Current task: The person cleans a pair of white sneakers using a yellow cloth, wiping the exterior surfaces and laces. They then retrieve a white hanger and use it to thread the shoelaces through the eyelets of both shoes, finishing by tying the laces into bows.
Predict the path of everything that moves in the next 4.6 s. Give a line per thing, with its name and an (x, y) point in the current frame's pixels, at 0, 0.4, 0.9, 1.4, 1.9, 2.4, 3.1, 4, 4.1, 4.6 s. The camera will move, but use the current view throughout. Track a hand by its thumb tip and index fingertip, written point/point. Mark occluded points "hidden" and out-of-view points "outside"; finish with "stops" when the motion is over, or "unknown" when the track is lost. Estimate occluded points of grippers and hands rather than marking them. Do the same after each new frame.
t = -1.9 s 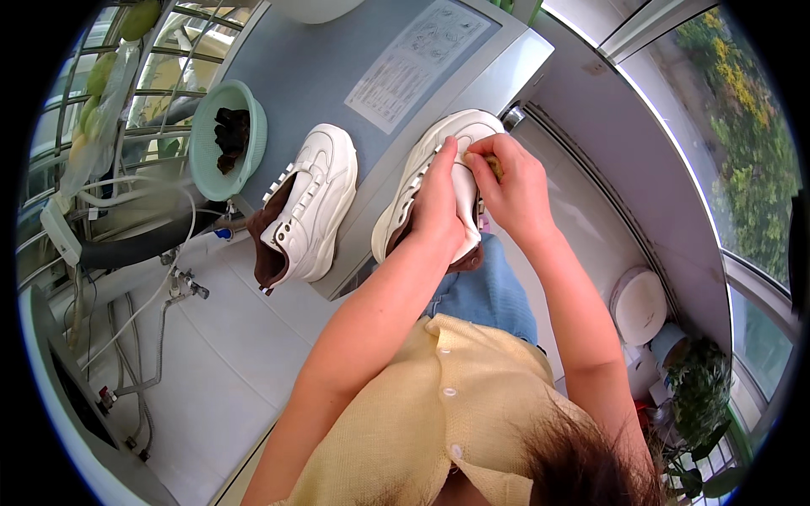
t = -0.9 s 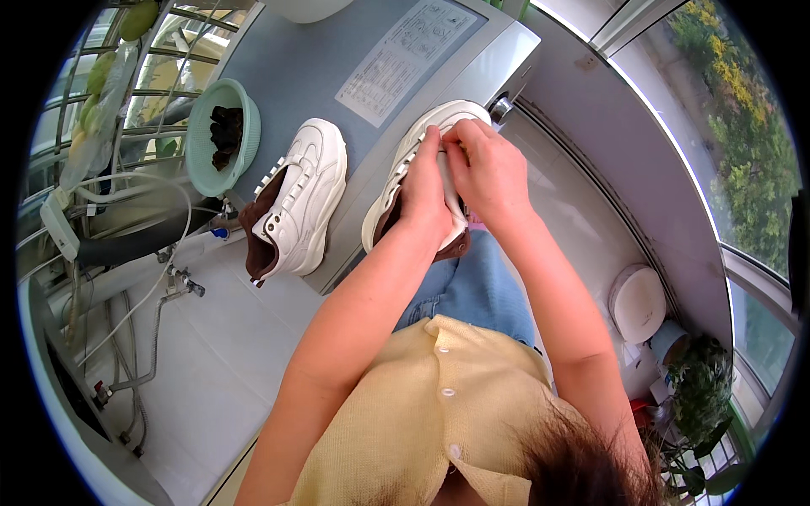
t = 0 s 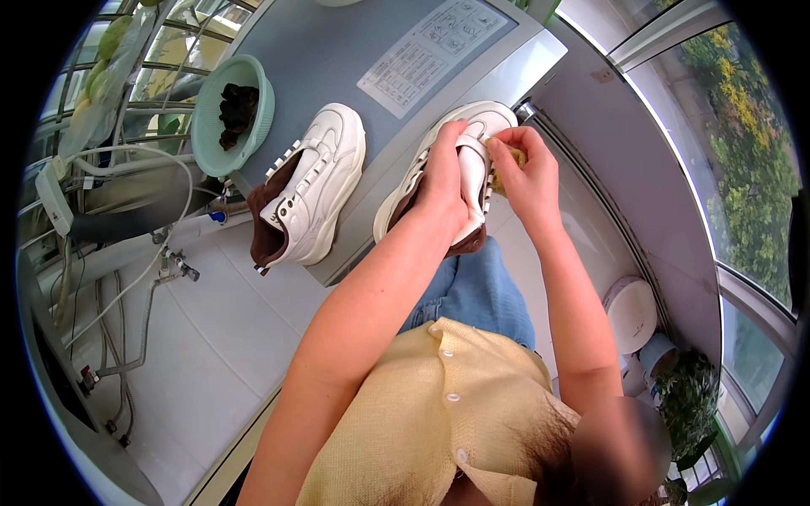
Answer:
white sneaker with brown lining: (443, 173) (439, 174) (438, 177) (440, 180) (447, 194) (448, 192) (453, 177) (436, 164) (440, 163) (432, 151)
yellow cloth: (509, 167) (509, 164) (508, 161) (508, 158) (537, 196) (525, 185) (544, 144) (527, 162) (531, 158) (532, 182)
left hand: (461, 118)/(485, 129) (442, 120)/(484, 131) (438, 119)/(492, 132) (445, 126)/(494, 139) (490, 173)/(495, 175) (484, 174)/(492, 176) (458, 156)/(473, 149) (432, 141)/(458, 127) (434, 141)/(458, 125) (398, 104)/(445, 87)
right hand: (494, 141)/(500, 142) (479, 138)/(487, 142) (481, 143)/(484, 144) (508, 134)/(512, 137) (539, 154)/(537, 158) (534, 153)/(531, 157) (550, 104)/(556, 111) (504, 141)/(516, 142) (517, 134)/(531, 132) (523, 162)/(527, 162)

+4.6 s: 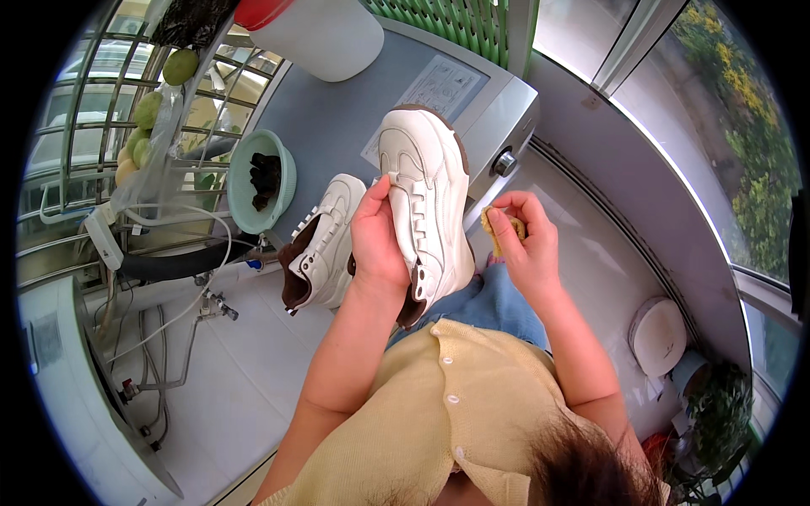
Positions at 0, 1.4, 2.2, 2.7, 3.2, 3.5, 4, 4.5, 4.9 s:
white sneaker with brown lining: (424, 209) (440, 149) stops
white sneaker with brown lining: (321, 244) (321, 244) (337, 265) stops
yellow cloth: (504, 228) (471, 222) (384, 236) (369, 216) (351, 247) (346, 282) (317, 270) (355, 304) (353, 275)
left hand: (384, 177)/(421, 157) (290, 256)/(293, 248) (325, 279)/(318, 282) (316, 262)/(313, 262) (316, 258)/(312, 260) (310, 251)/(311, 258) (303, 243)/(315, 252) stops
right hand: (493, 212)/(499, 211) (450, 189)/(462, 196) (375, 218)/(376, 207) (358, 220)/(359, 199) (359, 249)/(356, 244) (354, 286)/(351, 281) (326, 273)/(327, 270) (330, 274)/(319, 269) (363, 277)/(361, 273)

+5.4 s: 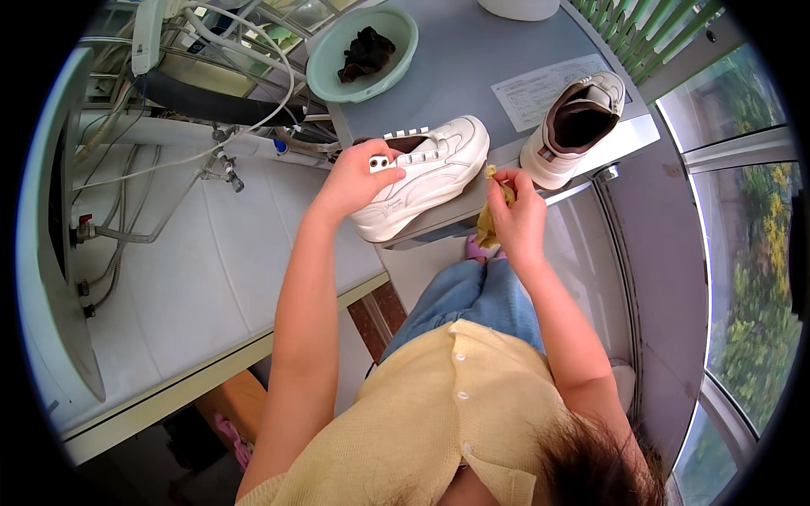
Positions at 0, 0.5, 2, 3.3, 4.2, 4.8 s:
white sneaker with brown lining: (573, 129) (573, 129) (573, 129) (573, 129) (558, 116) (523, 108)
white sneaker with brown lining: (418, 177) (408, 166) (410, 213) (414, 140) (424, 140) (424, 140)
yellow cloth: (491, 215) (471, 207) (438, 190) (553, 248) (707, 235) (643, 87)
left hand: (403, 174)/(393, 164) (399, 180)/(391, 173) (410, 244)/(420, 228) (380, 150)/(383, 122) (515, 129)/(517, 119) (495, 173)/(482, 167)
right hand: (490, 183)/(496, 179) (474, 189)/(481, 186) (464, 192)/(456, 186) (563, 206)/(561, 200) (753, 196)/(744, 181) (660, 68)/(679, 45)

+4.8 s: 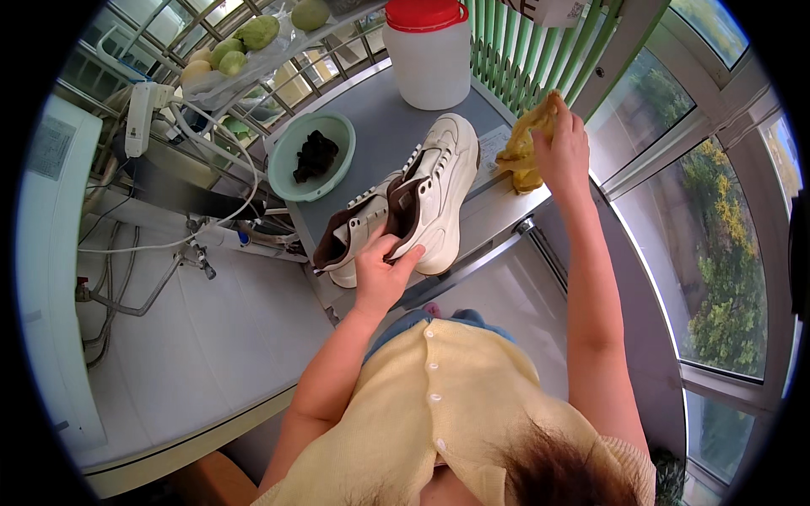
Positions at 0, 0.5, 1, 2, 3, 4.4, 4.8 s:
white sneaker with brown lining: (434, 194) (452, 206) (465, 245) (450, 266) (464, 237) (445, 191) (445, 191)
yellow cloth: (526, 149) (507, 162) stops
left hand: (419, 249)/(409, 246) (458, 283)/(440, 281) (440, 258)/(417, 216) (398, 242)/(445, 233) (425, 206)/(458, 215) (760, 157)/(759, 147) unknown
right hand: (542, 126)/(558, 98) (457, 253)/(473, 205) (497, 285)/(476, 251) (477, 238)/(481, 243) (498, 252)/(497, 241) unknown

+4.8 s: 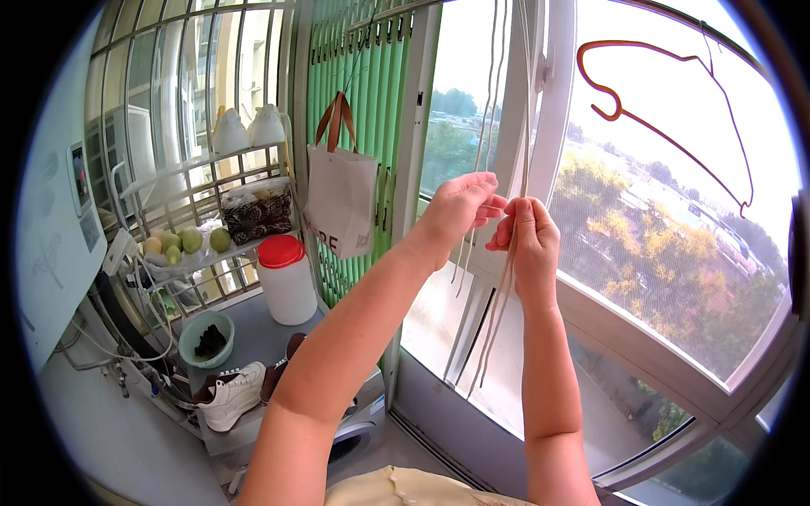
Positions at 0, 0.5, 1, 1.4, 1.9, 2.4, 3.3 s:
white shoelaces: (514, 240) (489, 158) (496, 137) (493, 170) (372, 448) outside outside
left hand: (491, 178)/(492, 179) (506, 115)/(475, 105) (497, 70)/(494, 76) (491, 171)/(492, 180) (347, 447)/(348, 445) outside/(345, 503) outside
right hand: (525, 200)/(504, 212) (520, 128)/(508, 128) (513, 145)/(500, 142) (508, 130)/(495, 126) (384, 413)/(386, 430) outside (488, 432)/(474, 417)

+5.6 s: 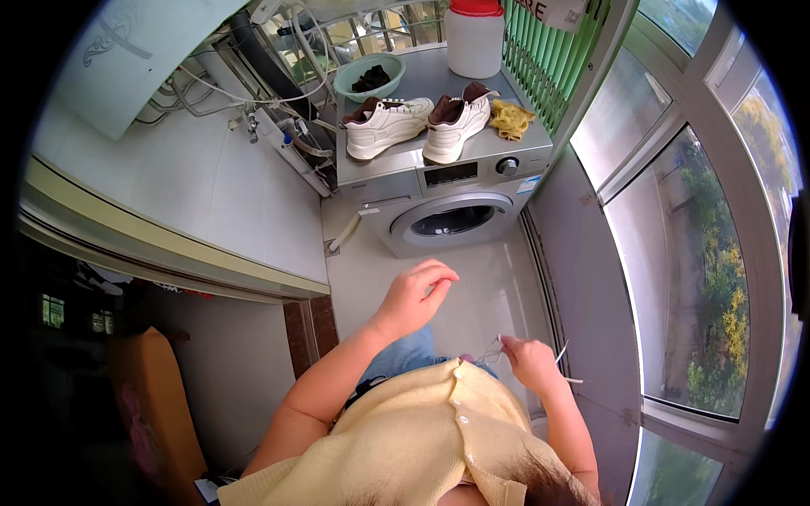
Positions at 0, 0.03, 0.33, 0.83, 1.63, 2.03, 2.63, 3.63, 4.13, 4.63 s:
white sneaker with brown lining: (456, 126) (456, 126) (456, 126) (457, 126) (444, 427) outside outside outside stops
white sneaker with brown lining: (386, 126) (386, 126) (386, 126) (388, 126) (469, 356) outside outside outside stops
white shoelaces: (519, 354) (522, 342) (492, 279) (439, 183) hidden hidden outside outside outside outside
left hand: (447, 282)/(453, 279) (437, 273)/(442, 268) (362, 171)/(363, 147) (362, 149)/(356, 143) (423, 332)/(432, 321) outside outside outside outside outside
right hand: (514, 344)/(512, 335) (511, 334)/(509, 324) (484, 230)/(484, 222) (440, 156)/(453, 148) (381, 423)/(390, 430) outside outside outside outside outside

